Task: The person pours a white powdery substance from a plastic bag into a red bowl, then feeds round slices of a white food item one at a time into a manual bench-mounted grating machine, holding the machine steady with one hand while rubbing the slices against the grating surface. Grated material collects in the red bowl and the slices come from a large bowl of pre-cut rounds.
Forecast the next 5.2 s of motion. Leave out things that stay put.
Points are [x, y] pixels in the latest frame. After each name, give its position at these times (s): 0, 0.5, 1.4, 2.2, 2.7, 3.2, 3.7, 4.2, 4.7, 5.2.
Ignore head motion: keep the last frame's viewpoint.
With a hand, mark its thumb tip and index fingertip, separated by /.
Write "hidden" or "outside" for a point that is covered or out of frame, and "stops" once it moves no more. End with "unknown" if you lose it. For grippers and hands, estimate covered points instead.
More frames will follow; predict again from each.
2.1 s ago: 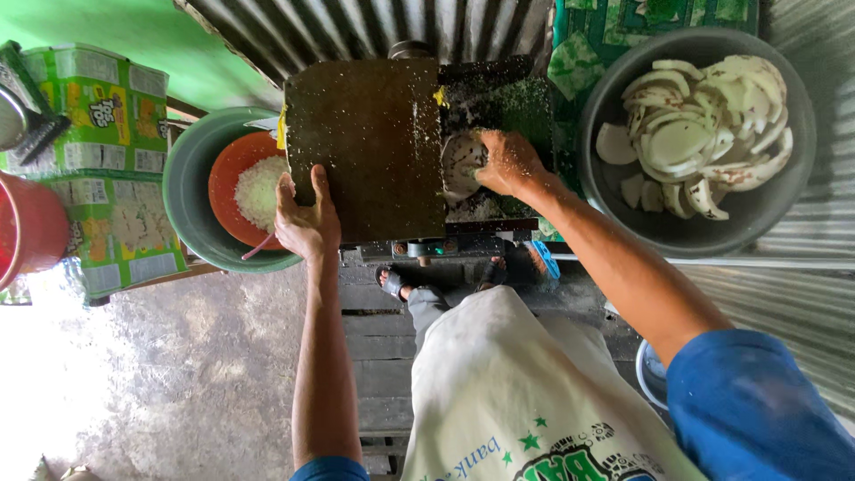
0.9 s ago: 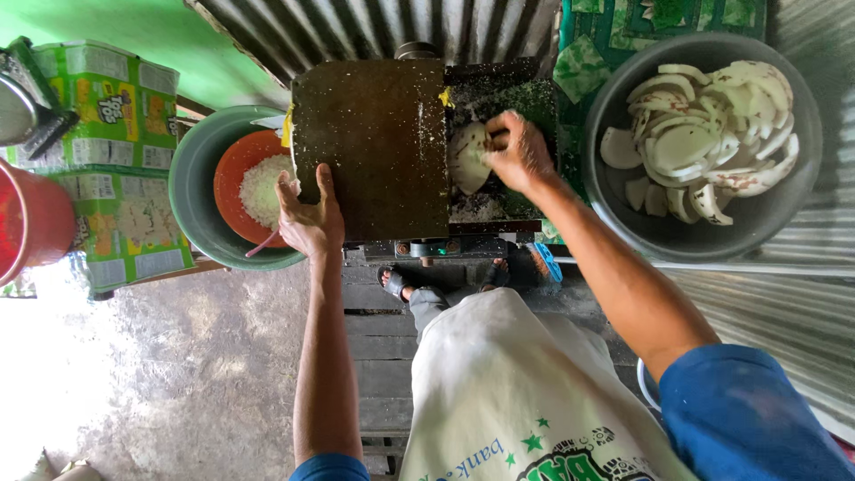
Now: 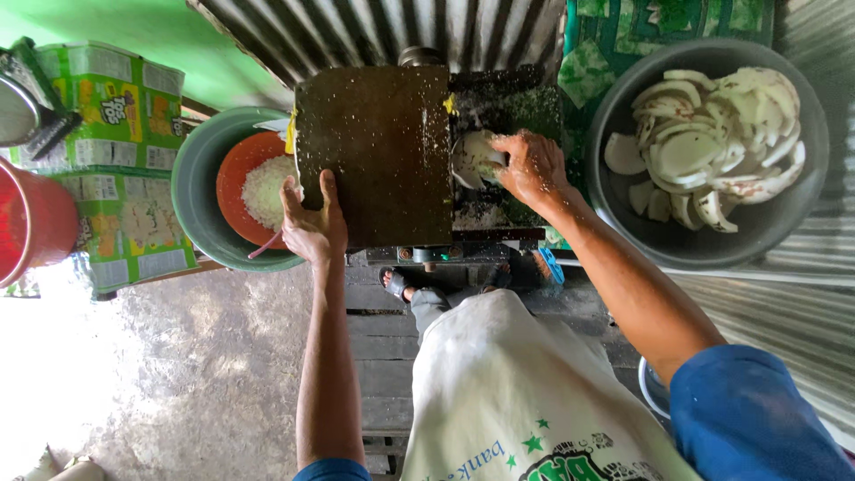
right hand: [499, 166]/[495, 142] [484, 175]/[485, 146] [473, 180]/[479, 146] [491, 180]/[480, 139] [472, 180]/[481, 145] [490, 153]/[480, 141] [493, 156]/[497, 153] [487, 159]/[492, 160] [485, 163]/[479, 137] [456, 169]/[472, 142]

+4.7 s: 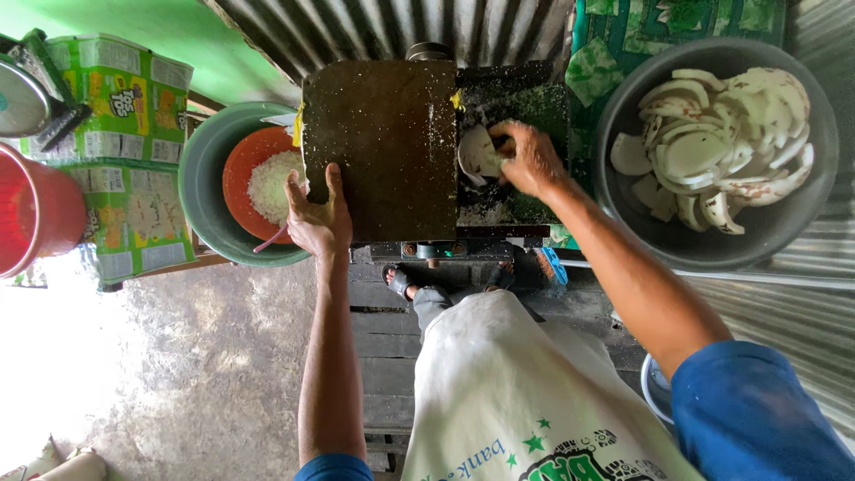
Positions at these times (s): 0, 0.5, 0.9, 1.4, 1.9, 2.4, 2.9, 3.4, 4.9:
right hand: [491, 160]/[486, 134] [463, 166]/[479, 138] [475, 173]/[478, 133] [485, 157]/[479, 133] [494, 164]/[491, 142] [505, 165]/[496, 156] [499, 164]/[500, 161] [488, 158]/[495, 157] [500, 160]/[497, 164]

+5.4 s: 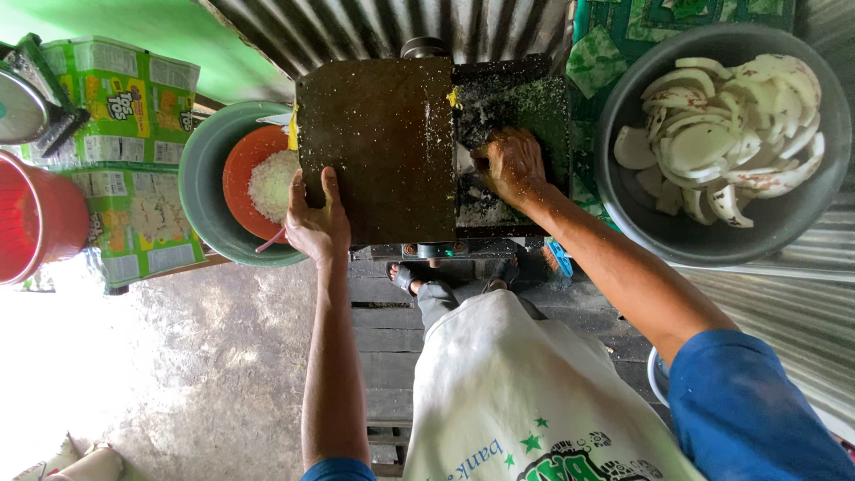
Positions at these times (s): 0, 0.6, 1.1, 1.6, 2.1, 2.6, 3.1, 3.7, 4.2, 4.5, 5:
brown-speckled coconut piece: [632, 147] [632, 147] [632, 147] [632, 147] [631, 142] [655, 116] [584, 130] [507, 173] [482, 172] [484, 173] [476, 172]
right hand: [487, 159]/[475, 154] [491, 143]/[474, 148] [482, 143]/[488, 160] [518, 129]/[517, 122] [627, 145]/[627, 121] [688, 93]/[673, 85] [589, 127]/[592, 90] [516, 188]/[511, 140] [500, 189]/[493, 157] [504, 190]/[499, 161] [498, 191]/[494, 169]

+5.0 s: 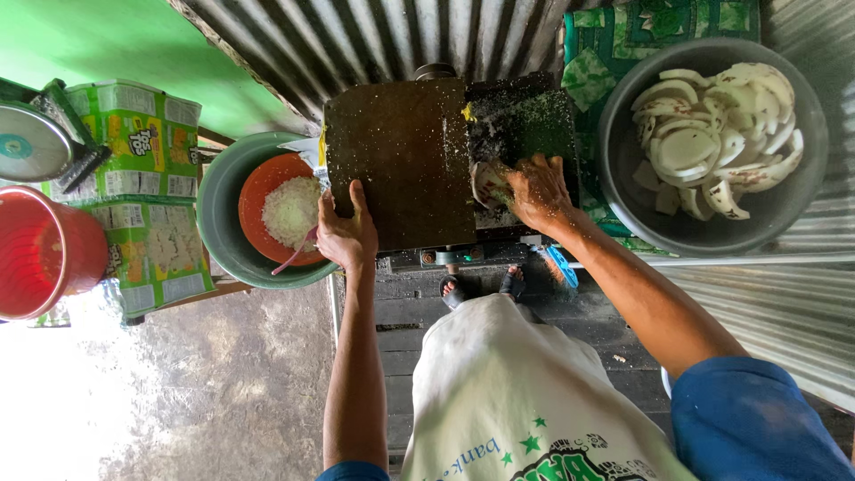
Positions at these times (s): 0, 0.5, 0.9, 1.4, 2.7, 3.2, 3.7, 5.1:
brown-speckled coconut piece: [490, 183] [486, 175] [484, 170] stops
right hand: [511, 199]/[506, 180] [510, 181]/[507, 176] [504, 169]/[504, 168] [515, 171]/[502, 158] [502, 163]/[503, 166] [493, 155]/[492, 139] [500, 153]/[493, 150] [493, 147]/[494, 156]

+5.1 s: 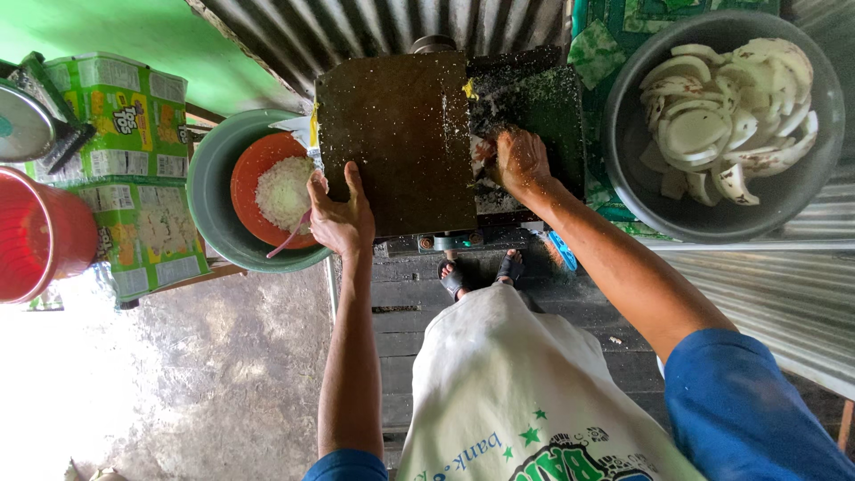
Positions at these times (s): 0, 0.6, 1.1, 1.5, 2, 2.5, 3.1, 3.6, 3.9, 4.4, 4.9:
round white coconut slice: [695, 132] [695, 132] [695, 132] [695, 132] [695, 132] [700, 129] [685, 132] [684, 101] [563, 141] [506, 162] [493, 163]
right hand: [494, 128]/[495, 138] [496, 151]/[477, 142] [488, 117]/[475, 148] [488, 112]/[501, 143] [482, 118]/[487, 132] [675, 161]/[686, 137] [661, 143]/[668, 122] [724, 99]/[714, 72] [597, 136]/[576, 112] [518, 178]/[510, 146] [511, 176]/[502, 150]

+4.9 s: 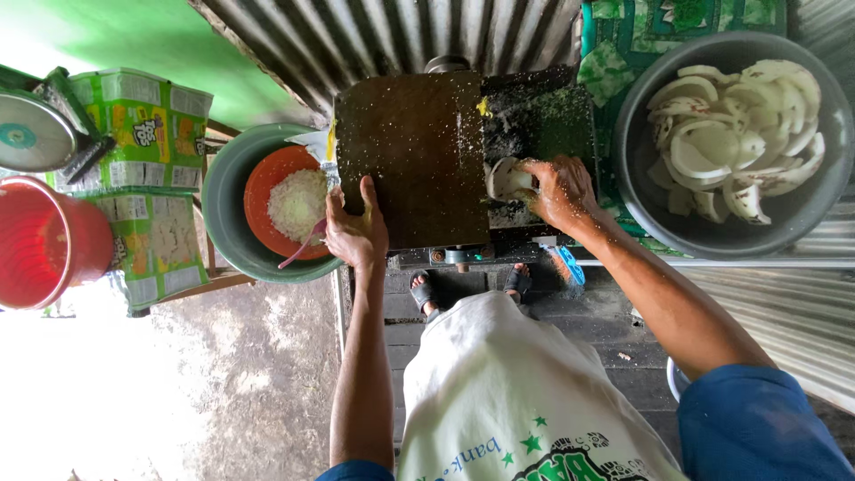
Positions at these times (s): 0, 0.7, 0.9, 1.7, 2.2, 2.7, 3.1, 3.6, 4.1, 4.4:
round white coconut slice: [509, 179] [502, 177] [501, 177] [501, 172] [498, 167] [495, 166] stops
right hand: [527, 192]/[519, 166] [521, 186]/[505, 169] [521, 183]/[507, 170] [525, 172]/[514, 169] [519, 156]/[521, 162] [515, 156]/[511, 155] [516, 154]/[516, 157] [509, 162]/[498, 157] [513, 143]/[516, 155] [501, 154]/[495, 151]

